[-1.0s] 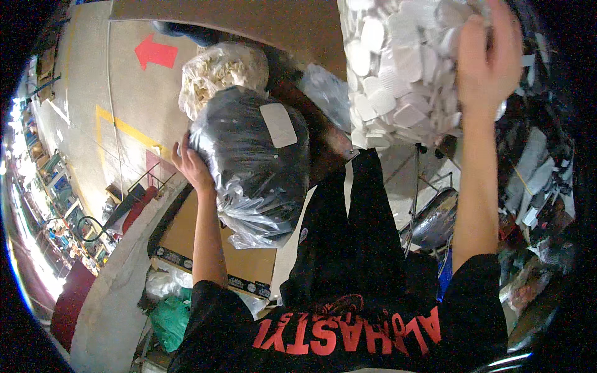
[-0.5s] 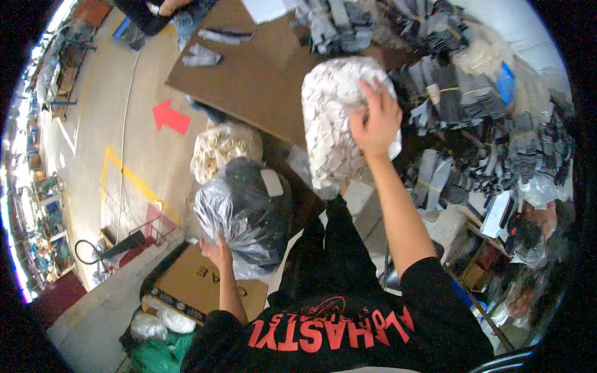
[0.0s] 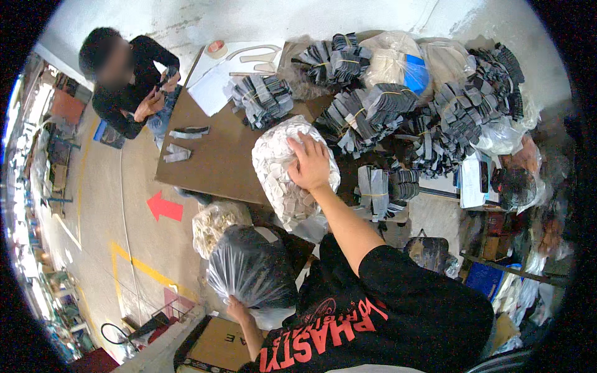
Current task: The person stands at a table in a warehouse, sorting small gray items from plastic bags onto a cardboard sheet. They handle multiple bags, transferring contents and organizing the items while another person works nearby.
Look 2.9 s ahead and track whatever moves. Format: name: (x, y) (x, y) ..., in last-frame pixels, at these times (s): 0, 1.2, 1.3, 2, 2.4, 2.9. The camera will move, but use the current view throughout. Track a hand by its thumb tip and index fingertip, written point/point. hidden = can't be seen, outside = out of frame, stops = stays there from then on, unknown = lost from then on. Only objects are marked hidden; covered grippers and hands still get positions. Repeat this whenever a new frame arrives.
clear bag of white pieces: (294, 174) (299, 159) (300, 159) (281, 166) stops
clear bag of dark gray pieces: (252, 270) (256, 294) (257, 293) (264, 277) (324, 268) (324, 268)
left hand: (232, 293)/(233, 299) (266, 300)/(265, 294) (267, 302)/(267, 296) (287, 307)/(285, 304) (359, 189)/(352, 171) (358, 188)/(348, 177)
right hand: (296, 160)/(292, 138) (304, 141)/(303, 120) (304, 141)/(303, 120) (365, 245)/(362, 245) (458, 190)/(466, 178) (465, 179)/(475, 169)

